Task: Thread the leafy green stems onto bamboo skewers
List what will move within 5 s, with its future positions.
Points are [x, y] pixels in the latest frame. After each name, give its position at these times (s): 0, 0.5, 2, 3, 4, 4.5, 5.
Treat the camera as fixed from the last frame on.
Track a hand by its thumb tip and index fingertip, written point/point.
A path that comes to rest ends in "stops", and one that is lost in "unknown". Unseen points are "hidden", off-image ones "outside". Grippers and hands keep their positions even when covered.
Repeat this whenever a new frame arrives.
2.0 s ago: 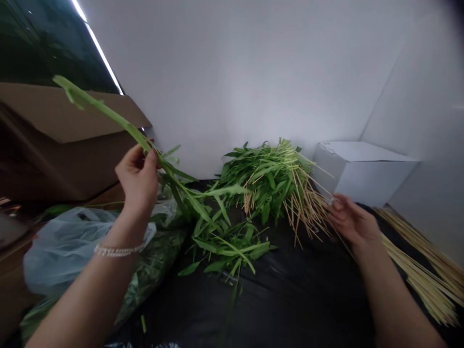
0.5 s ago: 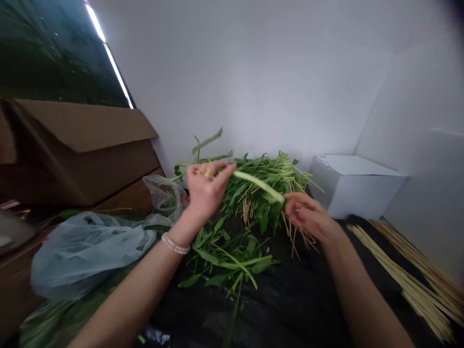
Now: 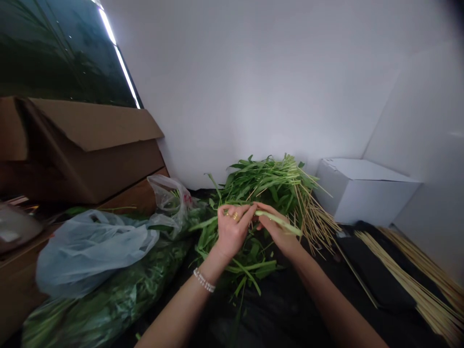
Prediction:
long leafy water spinach stalk: [250, 212] [255, 198] [262, 222] [267, 226] [272, 228] [270, 230] [263, 228]
left hand: [249, 214]/[258, 205] [228, 257]/[236, 247] [231, 228]/[234, 226] [206, 204]/[204, 204] [240, 232]/[247, 227] [239, 237]/[241, 234] [230, 227]/[236, 229]
right hand: [259, 217]/[255, 205] [301, 193]/[297, 189] [295, 217]/[289, 213] [308, 214]/[302, 212] [302, 228]/[298, 222] [295, 232]/[289, 226] [288, 234]/[282, 227]

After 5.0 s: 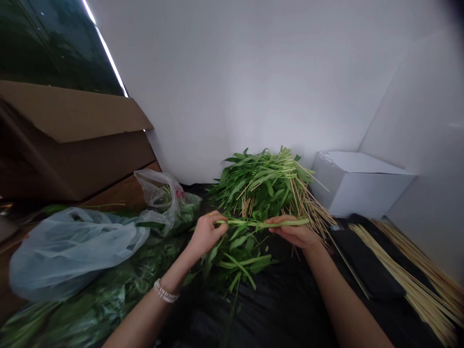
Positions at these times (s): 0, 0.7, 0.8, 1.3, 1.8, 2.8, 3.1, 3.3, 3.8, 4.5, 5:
long leafy water spinach stalk: [257, 224] [260, 223] [260, 223] [261, 224] [262, 225] [253, 216] [256, 215] [269, 203] [263, 212] [254, 222] [250, 223]
left hand: [223, 224]/[230, 225] [207, 201]/[211, 200] [217, 205]/[216, 202] [221, 209]/[220, 214] [248, 240]/[248, 238] [232, 217]/[232, 221] [220, 207]/[219, 210] [195, 198]/[197, 199] [210, 204]/[208, 198] [238, 227]/[243, 226] [236, 227]/[236, 230]
right hand: [283, 229]/[276, 223] [287, 215]/[281, 209] [285, 215]/[279, 209] [272, 209]/[271, 214] [270, 209]/[269, 215] [265, 215]/[265, 220] [268, 212]/[267, 216] [283, 205]/[283, 210] [275, 210]/[272, 215] [257, 220]/[257, 223] [258, 218]/[254, 220]

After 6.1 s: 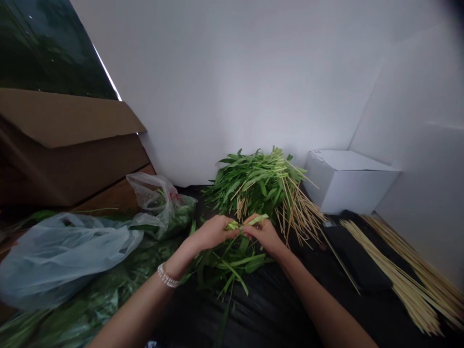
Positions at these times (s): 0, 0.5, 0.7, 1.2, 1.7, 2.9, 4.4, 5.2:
long leafy water spinach stalk: [243, 225] [239, 224] [239, 223] [241, 225] [232, 234] [177, 222] [216, 274] [216, 274]
thin curved green stem: [231, 269] [231, 269] [231, 269] [231, 269] [231, 269] [227, 265] [222, 226] [228, 230]
left hand: [239, 230]/[233, 236] [230, 228]/[227, 232] [228, 220]/[225, 228] [219, 207]/[215, 208] [234, 236]/[232, 238] [192, 223]/[192, 219] [205, 220]/[208, 223] [218, 231]/[221, 229]
right hand: [242, 227]/[245, 226] [247, 221]/[247, 222] [246, 221]/[244, 221] [247, 223]/[247, 221] [238, 235]/[235, 233] [231, 273]/[237, 269] [238, 233]/[239, 235] [239, 234]/[239, 232]

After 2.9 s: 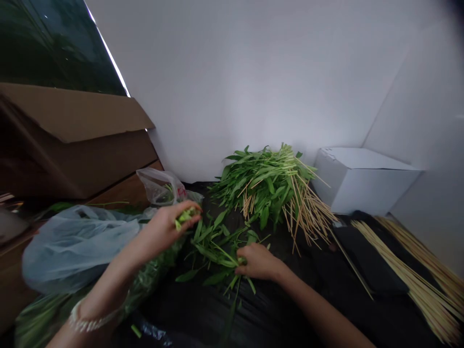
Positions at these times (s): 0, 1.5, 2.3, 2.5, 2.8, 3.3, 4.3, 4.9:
long leafy water spinach stalk: [186, 217] [222, 269] stops
thin curved green stem: [233, 261] [230, 222] [235, 226] [235, 227] [235, 224] [242, 227] [178, 193] [171, 202]
thick leafy green stem: [252, 257] [252, 257] [252, 257] [252, 257] [252, 257] [252, 257] [228, 251] [237, 202]
left hand: [200, 218]/[200, 214] [212, 216]/[215, 219] [224, 227]/[228, 225] [222, 226]/[223, 228] [218, 213]/[219, 220] [237, 221]/[239, 221] [190, 188]/[194, 194] [185, 199]/[190, 199]
right hand: [237, 269]/[243, 265] [245, 230]/[246, 231] [245, 231]/[246, 229] [246, 230]/[247, 231] [247, 228]/[248, 230] [247, 230]/[245, 232] [239, 250]/[240, 248] [260, 214]/[257, 218]

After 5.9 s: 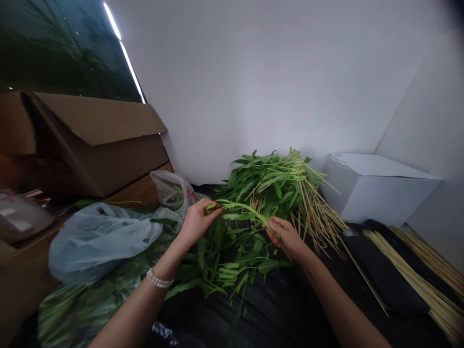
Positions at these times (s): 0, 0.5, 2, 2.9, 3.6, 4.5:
thick leafy green stem: [245, 207] [245, 209] [247, 208] [244, 213] [246, 208] [241, 225]
left hand: [221, 209]/[221, 208] [218, 205]/[215, 209] [226, 211]/[226, 207] [222, 209]/[224, 209] [194, 196]/[195, 198] [224, 227]/[226, 226]
right hand: [268, 221]/[266, 228] [268, 221]/[266, 228] [270, 221]/[270, 228] [263, 225]/[264, 234] [269, 221]/[269, 228] [262, 228]/[257, 229]

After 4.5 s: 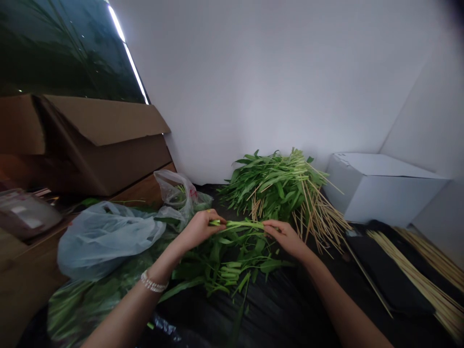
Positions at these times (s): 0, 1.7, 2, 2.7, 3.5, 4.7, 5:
thick leafy green stem: [244, 224] [254, 221] [252, 224] [249, 227] [254, 222] stops
left hand: [226, 226]/[228, 225] [192, 179]/[189, 184] [209, 193]/[208, 193] [233, 226]/[234, 226] [225, 202]/[226, 201] [217, 204]/[218, 209] [207, 192]/[209, 195]

